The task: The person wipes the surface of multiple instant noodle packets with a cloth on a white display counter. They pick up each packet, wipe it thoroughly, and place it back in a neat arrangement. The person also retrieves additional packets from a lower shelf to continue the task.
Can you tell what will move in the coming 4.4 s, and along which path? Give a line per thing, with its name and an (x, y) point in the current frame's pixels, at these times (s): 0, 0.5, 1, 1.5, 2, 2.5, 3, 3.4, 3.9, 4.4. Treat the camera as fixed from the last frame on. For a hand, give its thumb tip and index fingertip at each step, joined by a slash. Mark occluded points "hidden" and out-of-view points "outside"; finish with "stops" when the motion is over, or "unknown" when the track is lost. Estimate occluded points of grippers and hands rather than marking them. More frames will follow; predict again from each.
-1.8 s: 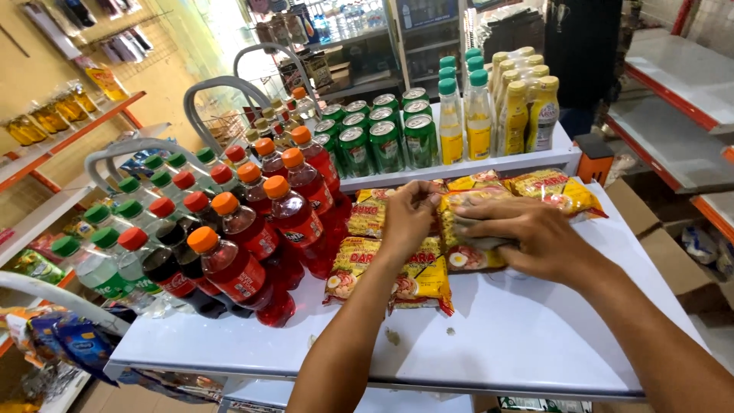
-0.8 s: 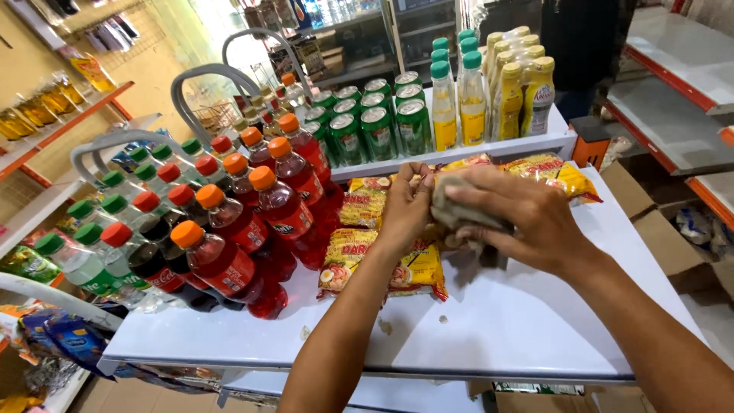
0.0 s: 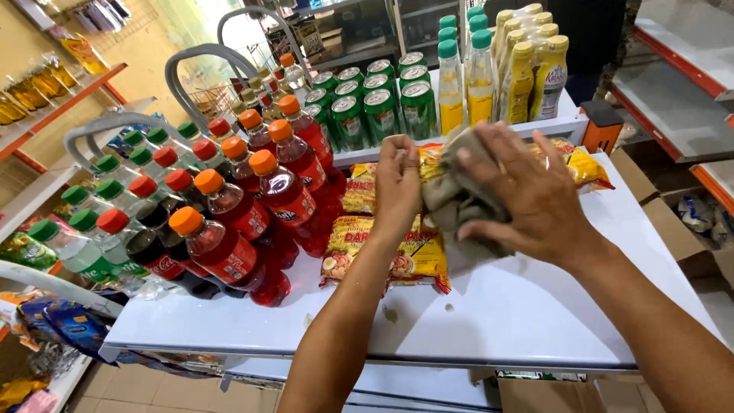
grey-beige cloth: (461, 197) (456, 211) (494, 191) (538, 159) (543, 162) (489, 180) (534, 151) (516, 156) (432, 191) (516, 188)
yellow instant noodle packet: (445, 184) (428, 163) (461, 176) (481, 187) (501, 198) (499, 208) (492, 203) (486, 200) (439, 171) (455, 178)
left hand: (409, 147)/(409, 149) (379, 137)/(384, 138) (414, 153)/(419, 148) (436, 153)/(439, 151) (475, 173)/(469, 168) (471, 174)/(472, 181) (468, 171)/(471, 185) (462, 166)/(464, 181) (397, 144)/(405, 160) (404, 147)/(415, 159)
right hand: (462, 222)/(463, 156) (477, 218)/(456, 194) (501, 175)/(499, 161) (520, 153)/(509, 146) (527, 146)/(527, 152) (501, 168)/(509, 130) (506, 165)/(512, 127) (497, 168)/(502, 130) (461, 216)/(426, 203) (480, 180)/(494, 143)

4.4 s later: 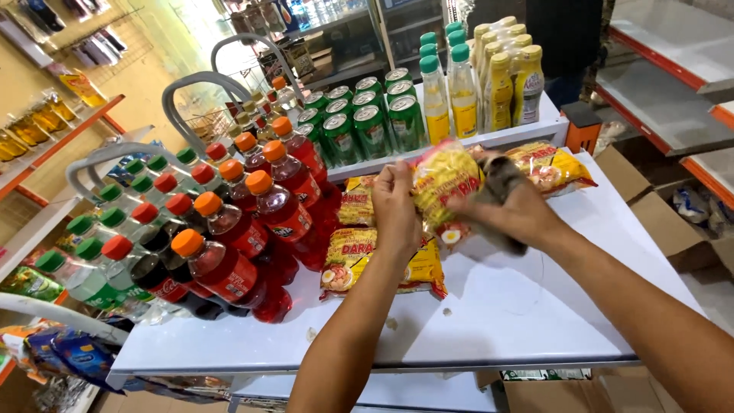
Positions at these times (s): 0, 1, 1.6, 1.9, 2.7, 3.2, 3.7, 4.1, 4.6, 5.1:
grey-beige cloth: (502, 195) (496, 225) (467, 196) (498, 184) (505, 195) (472, 191) (537, 155) (500, 180) (475, 193) (474, 207)
yellow instant noodle packet: (445, 189) (453, 178) (460, 194) (462, 192) (476, 196) (472, 211) (487, 209) (483, 212) (477, 204) (467, 213)
left hand: (394, 163)/(406, 173) (441, 176)/(440, 160) (456, 211)/(454, 162) (467, 202)/(457, 163) (469, 224)/(473, 169) (453, 231)/(459, 213) (461, 236)/(476, 189) (471, 240)/(473, 193) (466, 237)/(468, 195) (456, 231)/(469, 210)
right hand: (467, 190)/(478, 154) (451, 233)/(468, 202) (455, 207)/(455, 166) (494, 175)/(499, 157) (488, 176)/(495, 160) (463, 198)/(475, 174) (525, 148)/(543, 152) (482, 176)/(506, 156) (496, 163)/(503, 148) (488, 220)/(473, 184)

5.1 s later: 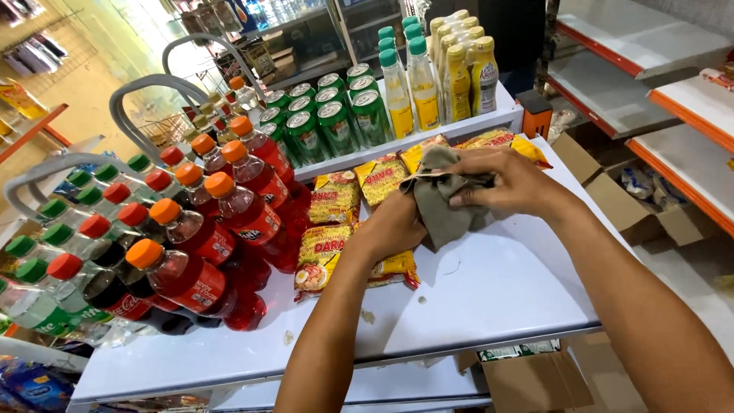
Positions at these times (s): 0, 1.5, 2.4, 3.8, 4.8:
grey-beige cloth: (443, 197) (463, 163) (426, 171) (482, 129) (483, 146)
yellow instant noodle packet: (436, 204) (456, 196) (432, 174) (400, 147) (429, 162)
left hand: (426, 223)/(438, 201) (452, 220)/(438, 185) (433, 185)/(412, 149) (368, 152)/(379, 140) (424, 181)/(394, 132)
right hand: (457, 210)/(440, 176) (488, 171)/(472, 159) (467, 163)/(445, 133) (484, 154)/(481, 132) (485, 157)/(479, 132)

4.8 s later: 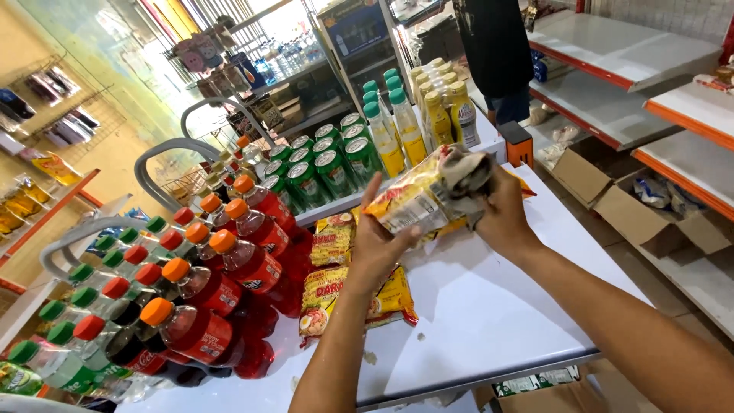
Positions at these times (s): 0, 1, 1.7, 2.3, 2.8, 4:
grey-beige cloth: (464, 180) (481, 166) (481, 174) (471, 161) (471, 182) (474, 175)
yellow instant noodle packet: (415, 201) (423, 198) (430, 205) (416, 199) (429, 207) (421, 212)
left hand: (411, 220)/(380, 177) (421, 226)/(404, 194) (451, 244)/(412, 185) (399, 209)/(397, 194) (400, 210)/(396, 195) (396, 208)/(394, 199)
right hand: (468, 190)/(459, 168) (458, 178)/(455, 159) (465, 165)/(448, 170) (478, 177)/(471, 160) (463, 196)/(455, 174) (461, 190)/(453, 166)

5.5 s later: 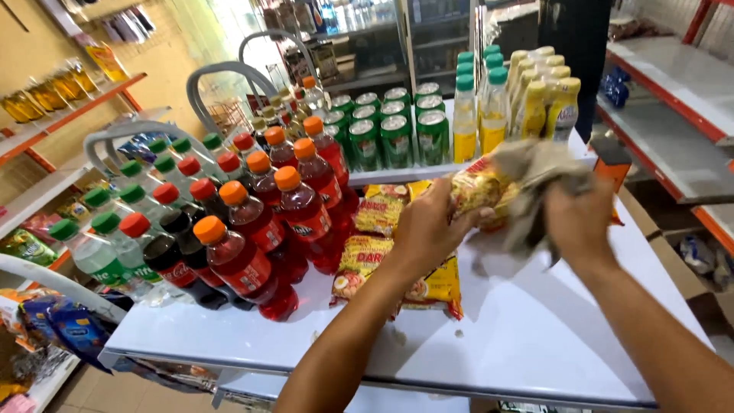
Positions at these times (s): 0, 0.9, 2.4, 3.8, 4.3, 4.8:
grey-beige cloth: (537, 189) (484, 200) (498, 211) (490, 214) (476, 254) (476, 241)
yellow instant noodle packet: (479, 192) (456, 218) (475, 208) (461, 201) (451, 186) (475, 194)
left hand: (483, 208)/(461, 187) (437, 189)/(455, 194) (467, 208)/(467, 190) (448, 198)/(440, 172) (416, 178)/(414, 161) (433, 188)/(447, 177)
right hand: (541, 185)/(533, 176) (495, 225)/(492, 166) (508, 216)/(494, 176) (484, 236)/(498, 162) (471, 244)/(456, 215) (477, 236)/(456, 197)

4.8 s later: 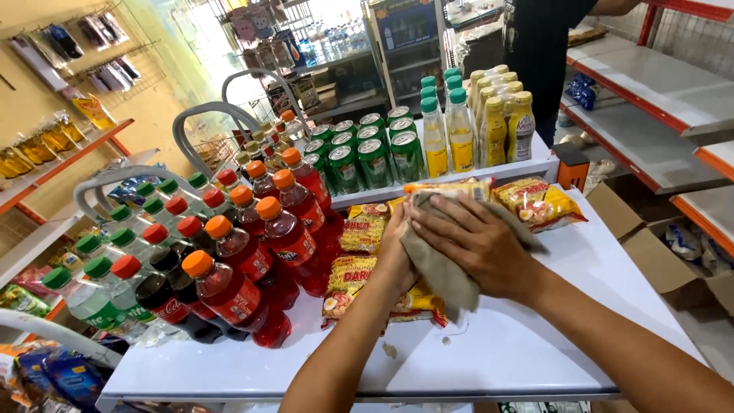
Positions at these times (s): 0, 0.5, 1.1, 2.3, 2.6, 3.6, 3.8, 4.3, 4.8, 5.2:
grey-beige cloth: (447, 252) (499, 198) (452, 226) (527, 181) (430, 254) (439, 254) (489, 202) (424, 236) (468, 270) (542, 313)
yellow instant noodle packet: (447, 206) (454, 216) (453, 231) (456, 185) (416, 199) (414, 196) (430, 200) (415, 188) (439, 211) (498, 262)
left hand: (407, 206)/(420, 194) (425, 211)/(429, 194) (438, 222)/(440, 206) (403, 205)/(415, 190) (401, 202)/(415, 193) (389, 203)/(407, 195) (398, 208)/(409, 196) (387, 197)/(406, 188) (406, 202)/(427, 192) (415, 328)/(407, 273)
right hand: (449, 247)/(422, 213) (483, 200)/(489, 181) (467, 238)/(452, 214) (463, 210)/(475, 175) (450, 252)/(422, 235) (439, 269)/(427, 235) (467, 233)/(476, 191) (448, 245)/(417, 218) (477, 277)/(483, 217) (543, 317)/(552, 268)

